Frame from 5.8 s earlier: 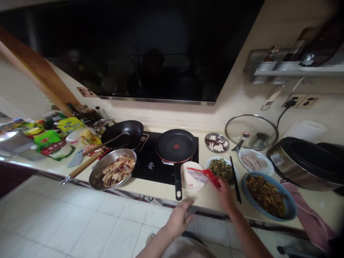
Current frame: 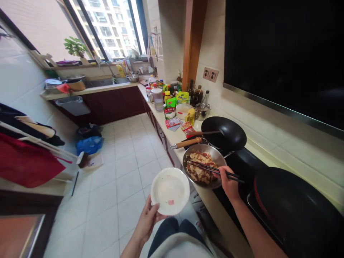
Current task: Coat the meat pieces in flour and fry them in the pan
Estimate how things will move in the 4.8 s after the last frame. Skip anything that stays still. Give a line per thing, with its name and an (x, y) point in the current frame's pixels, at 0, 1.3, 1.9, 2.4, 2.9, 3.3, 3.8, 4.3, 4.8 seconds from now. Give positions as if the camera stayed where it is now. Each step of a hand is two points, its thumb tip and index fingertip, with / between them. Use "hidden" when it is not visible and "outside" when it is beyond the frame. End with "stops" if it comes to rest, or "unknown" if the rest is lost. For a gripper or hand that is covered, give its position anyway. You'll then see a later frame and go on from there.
pair of black chopsticks: (215, 171) (242, 181) (244, 191) (201, 187) (220, 175) (236, 165) (225, 162) (208, 165) (233, 167)
white bowl of flour: (170, 191) (229, 205) (258, 230) (258, 218) stops
left hand: (163, 204)/(157, 191) (196, 204)/(196, 189) (236, 225)/(232, 213) (191, 172)/(184, 168) (192, 173)/(185, 166) (192, 172)/(183, 165) (193, 170)/(182, 165) (194, 175)/(183, 166) (194, 176)/(183, 167)
right hand: (220, 168)/(219, 172) (248, 178)/(244, 182) (249, 189)/(244, 192) (202, 192)/(202, 196) unknown

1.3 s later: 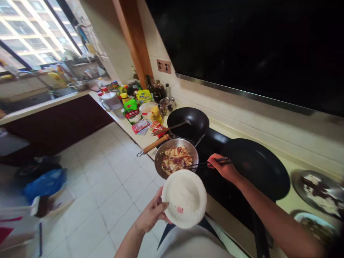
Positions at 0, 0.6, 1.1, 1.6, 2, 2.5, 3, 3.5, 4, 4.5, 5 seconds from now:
pair of black chopsticks: (207, 163) (209, 173) (175, 183) (189, 165) (200, 151) (194, 150) (177, 160) (201, 153) (190, 149) (199, 155) (183, 175)
white bowl of flour: (184, 199) (223, 201) (217, 194) stops
steel bowl of marinated meat: (176, 158) (176, 158) (177, 160) (178, 160) (178, 160) (178, 160) (177, 160) (178, 161) (177, 161) (178, 161) (179, 168)
left hand: (171, 202)/(171, 187) (214, 201)/(211, 191) (166, 171)/(160, 169) (167, 172)/(161, 167) (167, 171)/(158, 167) (166, 169)/(158, 167) (169, 173)/(159, 168) (169, 174)/(159, 169) (170, 175)/(159, 170) (171, 176)/(159, 171) (171, 184)/(159, 178)
right hand: (210, 159)/(209, 163) (211, 170)/(210, 173) (176, 187)/(178, 191) unknown

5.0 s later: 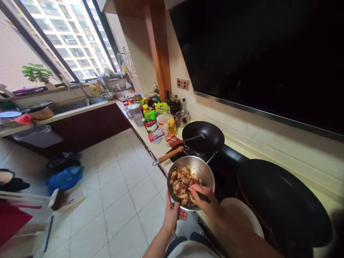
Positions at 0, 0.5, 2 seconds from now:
pair of black chopsticks: (197, 193) (195, 196) (215, 192)
left hand: (182, 200)/(168, 191) (178, 200)/(166, 189) (175, 191)/(173, 182)
right hand: (194, 186)/(193, 192) (192, 190)/(191, 197) (216, 187)/(210, 188)

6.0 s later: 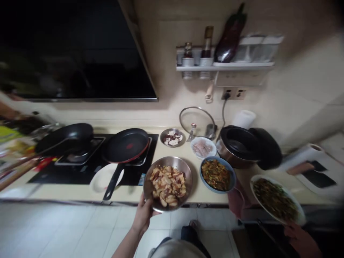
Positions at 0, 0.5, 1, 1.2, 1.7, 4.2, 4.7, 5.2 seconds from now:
pair of black chopsticks: hidden hidden hidden (182, 152) (177, 159) (186, 157) (180, 158) (173, 159)
white bowl of flour: (106, 178) (106, 178) (106, 178) (106, 178) (106, 178) (105, 191) (133, 204) (146, 178)
steel bowl of marinated meat: (168, 183) (168, 171) (159, 170) (156, 171) (152, 157) (154, 154) stops
left hand: (153, 201)/(148, 189) (157, 192)/(150, 183) (156, 183)/(148, 180) (156, 184)/(149, 177) (150, 173)/(144, 166) (105, 204)/(102, 204) (128, 219)/(126, 218) (137, 190)/(136, 186)

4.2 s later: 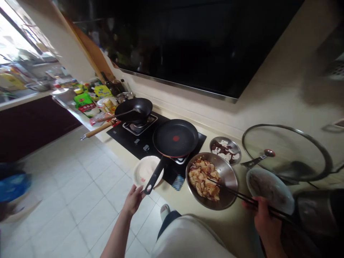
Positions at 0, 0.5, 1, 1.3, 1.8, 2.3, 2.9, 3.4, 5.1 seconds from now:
pair of black chopsticks: (250, 201) (245, 202) (239, 203) (241, 212) (240, 212) (239, 212) (238, 211) (243, 199) (224, 148)
white bowl of flour: (148, 173) (168, 210) (191, 197) (192, 193) (190, 185) (191, 186) (188, 183) (188, 183) (180, 172)
single slice of meat: hidden hidden (192, 192) (194, 188) (193, 183) (192, 177) (188, 178) (187, 179) (181, 142)
left hand: (145, 185)/(143, 183) (160, 227)/(158, 217) (180, 211)/(177, 197) (181, 205)/(179, 193) (180, 198)/(176, 184) (180, 199)/(176, 184) (178, 196)/(173, 182) (177, 195)/(173, 181) (171, 181)/(169, 173)

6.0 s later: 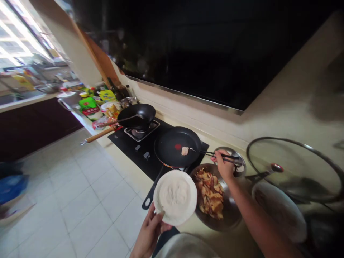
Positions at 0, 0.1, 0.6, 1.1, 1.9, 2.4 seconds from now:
pair of black chopsticks: (215, 155) (226, 163) (276, 215) (267, 219) (260, 217) (279, 217)
white bowl of flour: (175, 197) (176, 198) (176, 200) (179, 200) (178, 199) (184, 199)
left hand: (166, 212)/(161, 198) (166, 213)/(162, 199) (168, 215)/(163, 197) (172, 217)/(166, 199) (171, 216)/(165, 198) (175, 213)/(171, 200)
right hand: (216, 152)/(215, 154) (225, 156)/(223, 160) (277, 204)/(273, 209) (276, 209)/(270, 215) (271, 209)/(265, 214) (296, 213)/(288, 217)

